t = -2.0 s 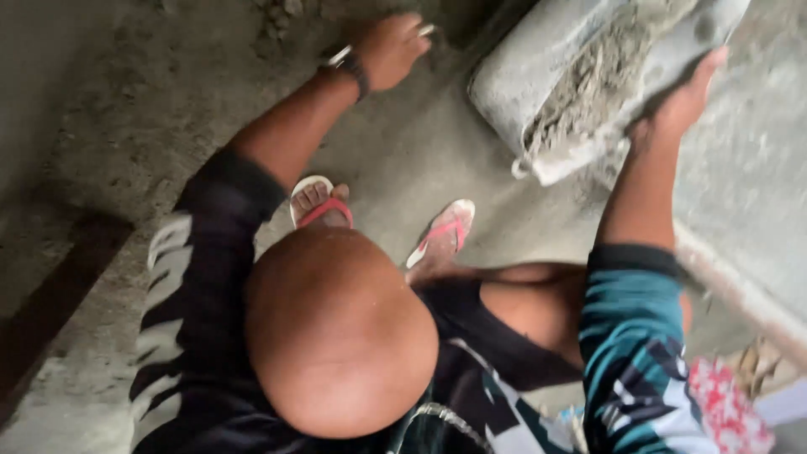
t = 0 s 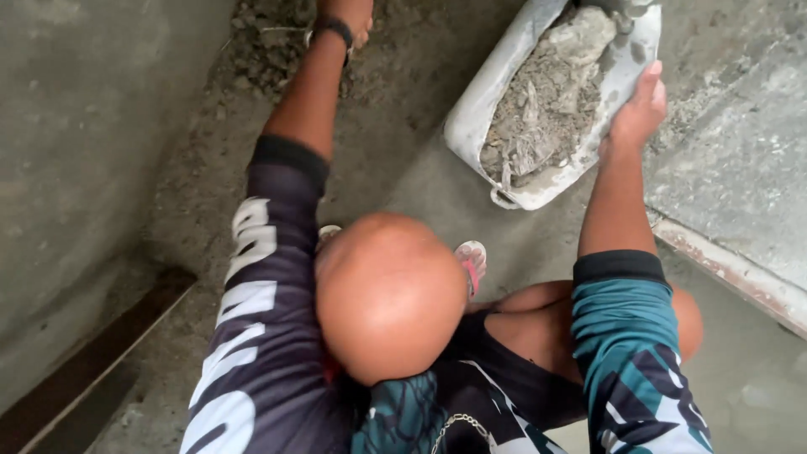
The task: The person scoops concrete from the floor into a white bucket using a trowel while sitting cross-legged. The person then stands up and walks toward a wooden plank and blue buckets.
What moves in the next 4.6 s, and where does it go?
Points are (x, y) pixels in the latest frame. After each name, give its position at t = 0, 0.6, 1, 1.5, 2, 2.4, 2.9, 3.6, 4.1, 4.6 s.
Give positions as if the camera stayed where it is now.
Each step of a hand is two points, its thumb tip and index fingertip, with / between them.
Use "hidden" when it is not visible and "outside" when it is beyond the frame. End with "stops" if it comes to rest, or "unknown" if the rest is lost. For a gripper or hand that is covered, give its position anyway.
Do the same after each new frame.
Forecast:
metal trowel with wooden handle: hidden (279, 50) (405, 9) (311, 100) (311, 81) (311, 67) (290, 74) (277, 123) (271, 93) (293, 65)
left hand: (346, 33)/(346, 17) (282, 109)/(291, 123) (393, 20)/(398, 51) (310, 126)/(330, 137) outside/(369, 20) (320, 91)/(343, 103) (286, 104)/(298, 136) (292, 162)/(283, 160) (289, 149)/(273, 162) (286, 132)/(265, 142)
right hand: (658, 70)/(635, 70) (653, 70)/(635, 64) (647, 70)/(627, 66) (651, 78)/(630, 79) (648, 76)/(629, 74) (650, 73)/(631, 71) (647, 69)/(631, 74) (644, 66)/(644, 59) (631, 35)/(624, 43) (631, 41)/(628, 34)

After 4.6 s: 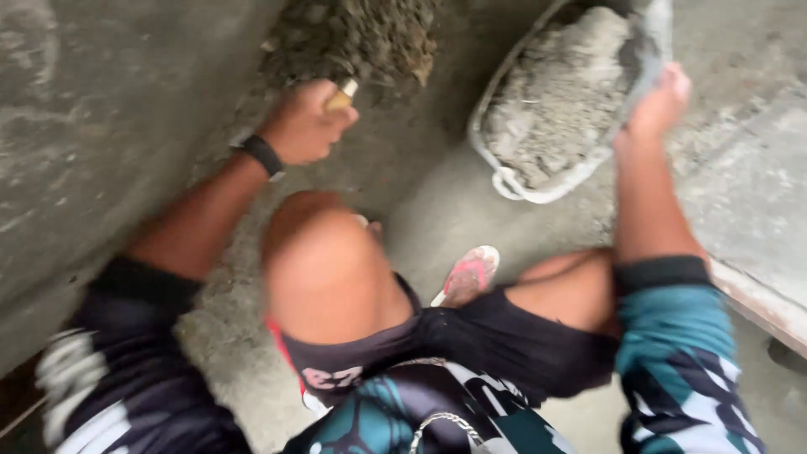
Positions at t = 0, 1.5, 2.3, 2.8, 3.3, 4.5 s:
metal trowel with wooden handle: (372, 53) (482, 125) (352, 123) (367, 99) (344, 131) (582, 77)
left hand: (354, 113)/(334, 119) (471, 222)/(469, 202) (365, 149)/(364, 163) (370, 126)/(366, 137) (355, 171)/(357, 171) (577, 173)/(557, 158)
right hand: (667, 70)/(665, 63) (667, 57)/(651, 64) (669, 57)/(673, 74) (672, 50)/(645, 64) (636, 68)/(633, 66) (660, 56)/(645, 53)

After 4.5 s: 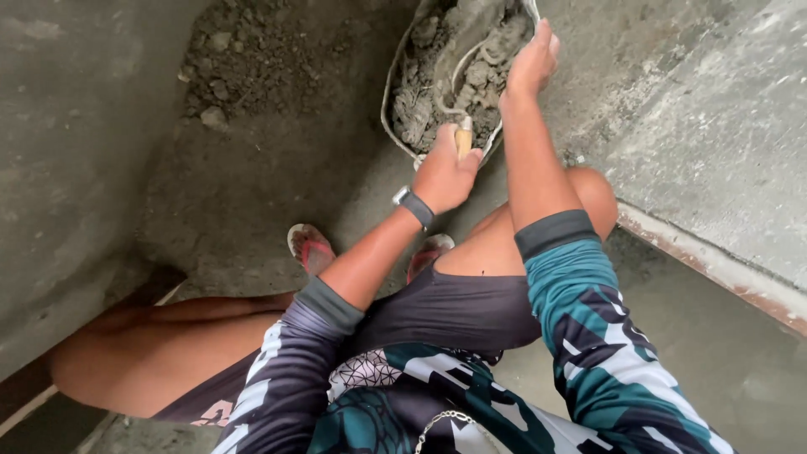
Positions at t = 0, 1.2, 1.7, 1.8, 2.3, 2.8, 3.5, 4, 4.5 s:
metal trowel with wooden handle: (462, 61) (252, 136) (242, 138) (242, 152) (298, 90) (261, 168) (267, 124) (407, 96) (345, 98)
left hand: (477, 150)/(462, 139) (298, 193)/(299, 193) (303, 153)/(302, 162) (304, 171)/(301, 179) (310, 116)/(306, 137) (285, 186)/(284, 199) (297, 199)/(297, 199) (428, 175)/(414, 166) (346, 177)/(335, 157)
right hand: (549, 27)/(544, 26) (547, 15)/(562, 28) (544, 18)/(562, 34) (544, 18)/(563, 33) (551, 15)/(565, 28) (544, 21)/(551, 27) (547, 23)/(539, 31) (547, 20)/(534, 28) (545, 25)/(535, 24)

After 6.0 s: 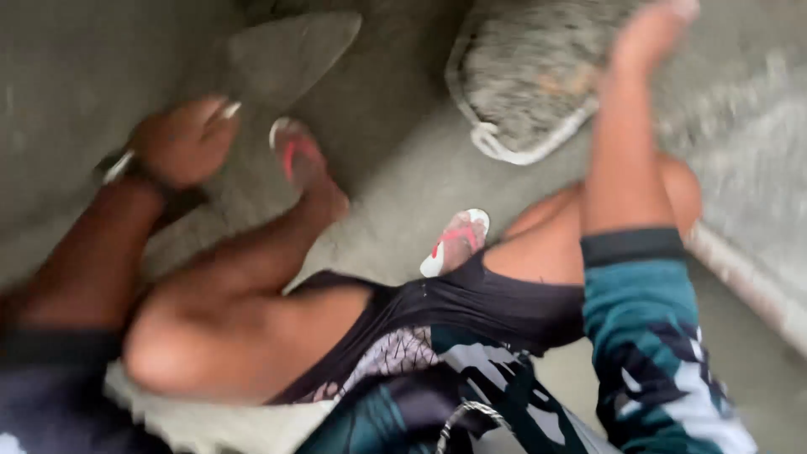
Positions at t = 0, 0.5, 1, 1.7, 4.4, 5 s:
metal trowel with wooden handle: (280, 66) (287, 65) (275, 30) (261, 39) (322, 92) (331, 65)
left hand: (235, 136)/(227, 148) (283, 104)/(278, 121) (279, 38)/(273, 54) (260, 68)/(262, 71) (297, 122)/(300, 127) (305, 112)/(300, 115)
right hand: (658, 8)/(656, 4) outside outside outside (680, 46)/(662, 28) outside

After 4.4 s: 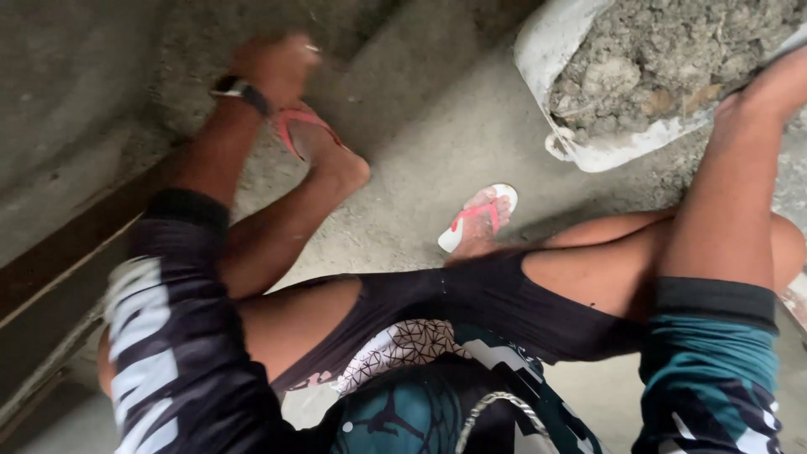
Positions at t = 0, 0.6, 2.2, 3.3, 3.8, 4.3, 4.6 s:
metal trowel with wooden handle: (338, 32) outside outside (294, 54) (261, 14) (261, 16) outside
left hand: (305, 70)/(310, 76) (317, 63)/(310, 64) outside (272, 106)/(263, 99) (254, 62)/(237, 67) (262, 68)/(246, 73) (242, 12)/(237, 21)

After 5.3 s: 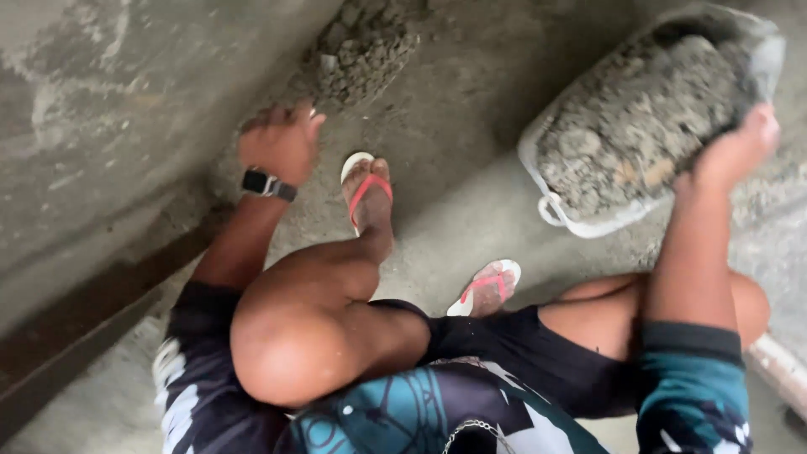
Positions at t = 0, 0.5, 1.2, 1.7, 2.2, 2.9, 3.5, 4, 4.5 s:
metal trowel with wooden handle: (357, 72) (658, 135) (667, 193) (441, 118) (375, 36) (380, 39) (367, 92) (325, 120) (314, 110)
left hand: (318, 118)/(304, 107) (556, 157)/(542, 125) (625, 209)/(595, 223) (396, 145)/(369, 159) (362, 73)/(359, 101) (371, 77)/(364, 100) (366, 153)/(365, 145) (305, 156)/(300, 175) (309, 159)/(295, 159)
right hand: (764, 109)/(745, 110) (756, 115)/(748, 113) (780, 151)/(748, 114) (767, 121)/(742, 117) (747, 124)/(743, 117) (745, 119)/(736, 108) (737, 117)/(728, 99) (758, 123)/(755, 107) (748, 122)/(743, 109)

